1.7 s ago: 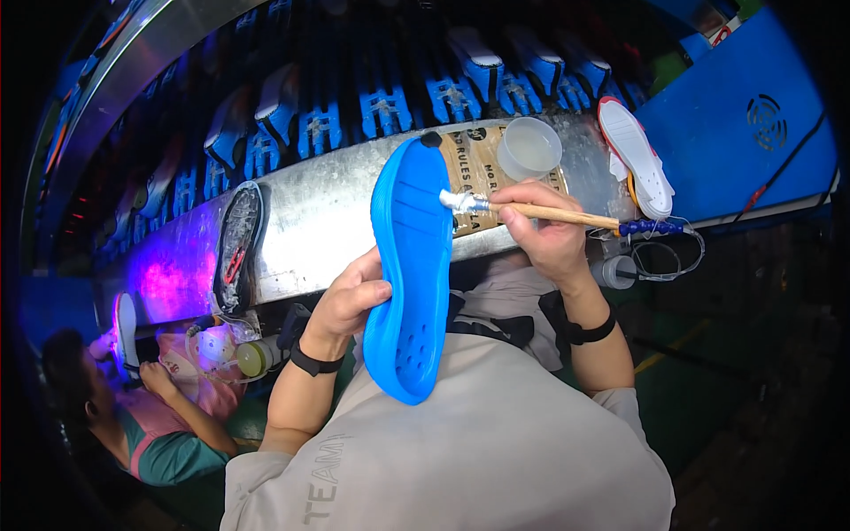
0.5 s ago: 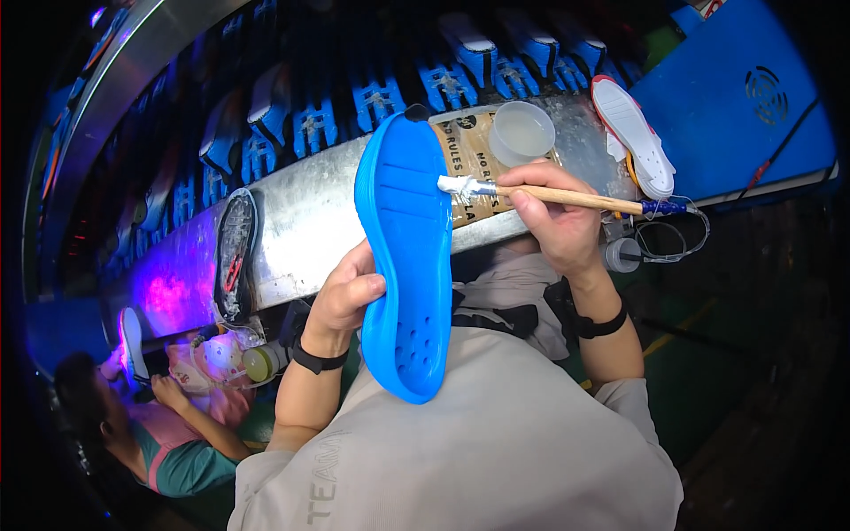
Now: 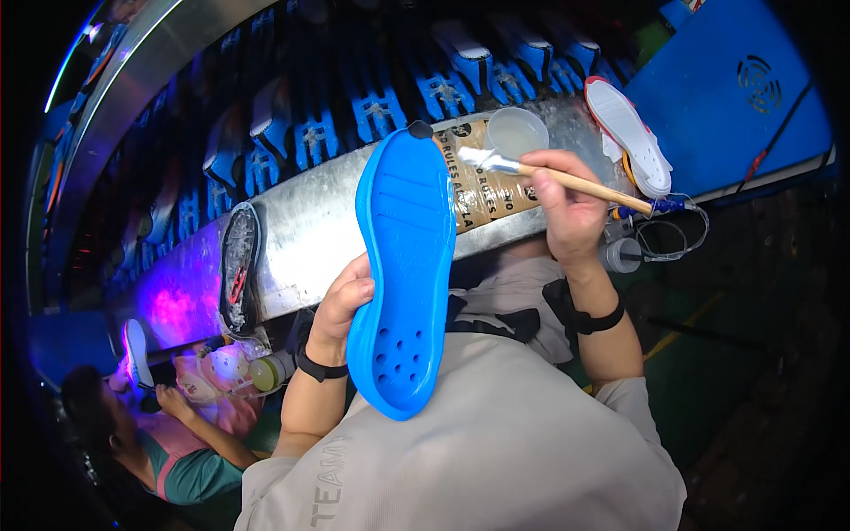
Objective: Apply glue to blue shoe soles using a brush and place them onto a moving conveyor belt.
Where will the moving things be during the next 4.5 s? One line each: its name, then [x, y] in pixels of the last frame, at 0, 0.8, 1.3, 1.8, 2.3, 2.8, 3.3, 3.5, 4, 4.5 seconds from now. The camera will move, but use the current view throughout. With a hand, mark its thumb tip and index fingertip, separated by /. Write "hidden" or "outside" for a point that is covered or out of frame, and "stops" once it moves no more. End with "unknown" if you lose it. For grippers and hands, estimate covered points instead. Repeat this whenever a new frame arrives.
wooden-handled glue brush: [555, 177] [595, 176] [595, 170] [592, 183] [594, 182] [593, 177] [581, 137] [558, 131] [578, 153] [503, 198]
blue shoe sole: [405, 269] outside outside outside hidden hidden hidden hidden hidden hidden
blue shoe sole: hidden hidden hidden hidden hidden [147, 18] [180, 80] [342, 197] [368, 231] [392, 231]
left hand: [373, 283]/[411, 248] outside outside [72, 96]/[70, 91] [110, 43]/[116, 34] [114, 22]/[103, 49] [200, 109]/[194, 90] [322, 227]/[336, 207] [348, 282]/[385, 232] [393, 320]/[397, 233]
right hand: [533, 176]/[525, 161] [589, 164]/[588, 151] [588, 161]/[587, 148] [583, 175]/[584, 164] [583, 170]/[584, 157] [575, 166]/[575, 154] [559, 135]/[559, 137] [542, 138]/[544, 139] [553, 145]/[552, 136] [472, 203]/[464, 187]

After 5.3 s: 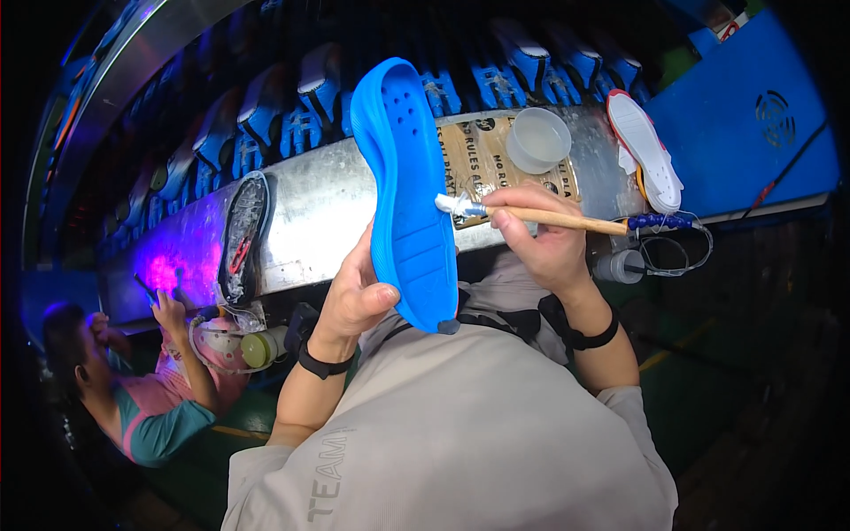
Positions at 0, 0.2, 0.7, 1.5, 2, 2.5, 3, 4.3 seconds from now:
wooden-handled glue brush: [533, 215] [532, 242] [533, 235] [545, 229] [578, 228] [570, 271] [602, 259] [614, 247]
blue shoe sole: [408, 196] [396, 192] [382, 180] [388, 181] [433, 159] [422, 163] [423, 159] hidden
left hand: [396, 293]/[422, 212] [385, 288]/[405, 210] [378, 290]/[382, 195] [368, 276]/[411, 200] [420, 265]/[442, 186] [421, 277]/[435, 188] [416, 249]/[448, 176] unknown
right hand: [498, 218]/[492, 206] [496, 242]/[491, 234] [498, 241]/[489, 232] [508, 230]/[502, 219] [548, 226]/[543, 211] [539, 270]/[534, 261] [577, 262]/[569, 249] [607, 241]/[597, 233]

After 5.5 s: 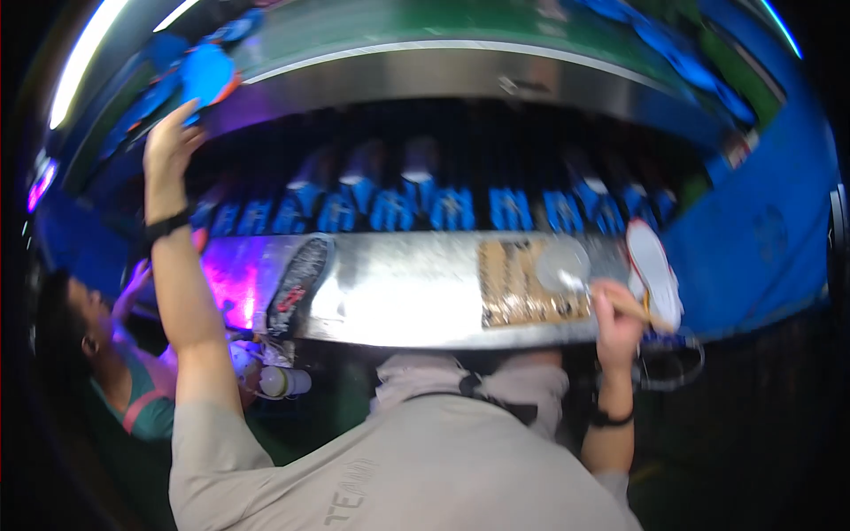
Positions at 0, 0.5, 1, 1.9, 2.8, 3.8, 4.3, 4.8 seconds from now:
wooden-handled glue brush: [618, 303] [586, 255] [602, 272] [533, 312] [531, 347] [552, 354] [585, 342] [634, 343]
blue shoe sole: [207, 77] [391, 293] [410, 297] [447, 303] [424, 284] [417, 279] [422, 264] [529, 229]
left hand: [187, 107]/[190, 111] [358, 312]/[390, 303] [399, 343]/[421, 295] [448, 377]/[438, 293] [423, 359]/[424, 278] [411, 351]/[425, 273] [404, 306]/[425, 261] [487, 202]/[547, 209]
right hand: [597, 295]/[596, 285] [574, 260]/[577, 259] [583, 267]/[583, 261] [509, 307]/[504, 295] [502, 345]/[500, 339] [528, 356]/[521, 346] [576, 342]/[567, 329] [631, 341]/[624, 327]

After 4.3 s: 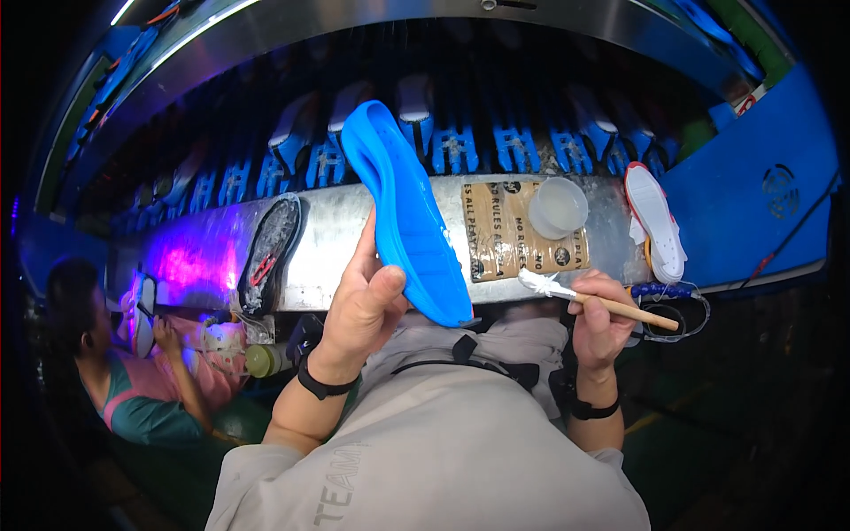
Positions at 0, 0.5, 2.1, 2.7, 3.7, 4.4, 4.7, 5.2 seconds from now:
wooden-handled glue brush: [598, 301] [644, 301] [564, 282] [618, 235] [580, 254] [556, 266] [562, 265] [565, 269]
blue shoe sole: [408, 215] [534, 171] outside hidden hidden hidden hidden hidden
blue shoe sole: hidden hidden outside [355, 198] [442, 292] [440, 299] stops
left hand: [389, 268]/[411, 212] [492, 132]/[559, 147] outside [233, 111]/[243, 83] [423, 303]/[442, 262] [419, 318]/[444, 270] [419, 323]/[444, 270] [415, 330]/[443, 275]
right hand: [588, 301]/[577, 287] [641, 299]/[633, 284] [578, 289]/[569, 275] [597, 231]/[597, 226] [562, 248]/[558, 238] [527, 265]/[522, 255] stops

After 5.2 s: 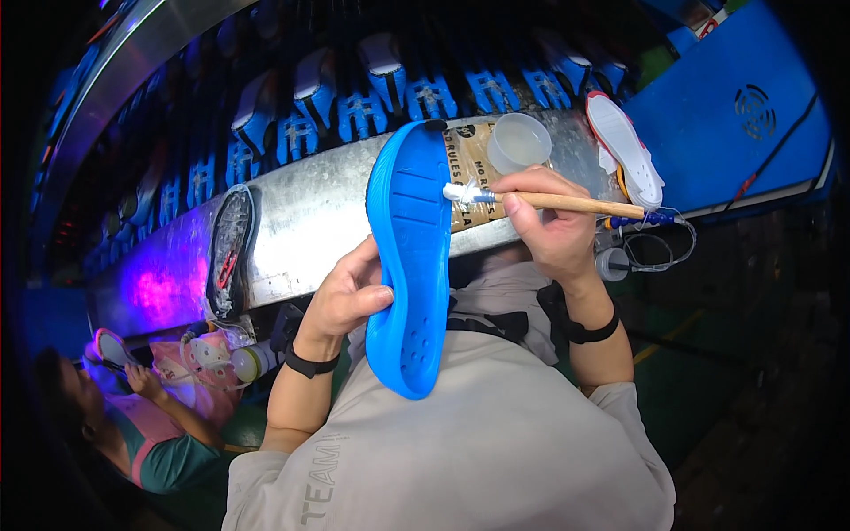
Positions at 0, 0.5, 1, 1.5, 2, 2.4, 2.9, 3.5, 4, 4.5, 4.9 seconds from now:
wooden-handled glue brush: [543, 200] [524, 230] [521, 268] [618, 256] [653, 275] [619, 238] [585, 220] [562, 131] [581, 162] [529, 199] [528, 200]
blue shoe sole: [410, 259] [396, 254] [383, 246] [402, 231] hidden outside outside hidden hidden hidden hidden
blue shoe sole: hidden hidden hidden hidden hidden hidden hidden [175, 133] [405, 254] [417, 251] [412, 252]
left hand: [390, 294]/[410, 230] [379, 293]/[397, 223] [366, 283]/[381, 214] [385, 241]/[403, 189] unknown
right hand: [504, 201]/[497, 189] [489, 235]/[480, 227] [482, 277]/[471, 268] [603, 257]/[592, 242] [647, 272]/[640, 257] [619, 239]/[609, 227] [563, 215]/[556, 203] [550, 137]/[551, 139] [557, 159]/[553, 154] [500, 205]/[494, 195] [498, 206]/[494, 197]

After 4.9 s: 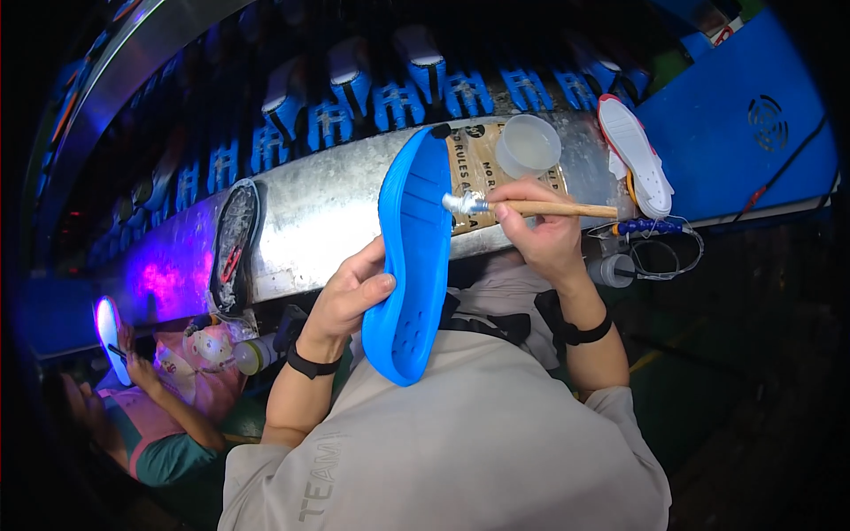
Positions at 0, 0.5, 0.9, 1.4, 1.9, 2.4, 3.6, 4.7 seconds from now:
wooden-handled glue brush: [530, 207] [526, 221] [526, 264] [628, 252] [616, 226] [567, 218] [574, 148] [513, 196]
blue shoe sole: [412, 255] [408, 242] [399, 236] [430, 142] outside outside hidden hidden
blue shoe sole: hidden hidden hidden hidden hidden outside outside [398, 216]
left hand: [390, 278]/[411, 234] [397, 278]/[409, 220] [386, 263]/[398, 207] [411, 168]/[425, 77] outside [139, 4]/[142, 1] [173, 24]/[173, 17] [402, 304]/[389, 215]
right hand: [498, 212]/[495, 202] [494, 226]/[490, 219] [486, 270]/[483, 264] [621, 254]/[612, 235] [608, 227]/[602, 214] [553, 219]/[548, 203] [555, 150]/[556, 150] [484, 197]/[479, 187]

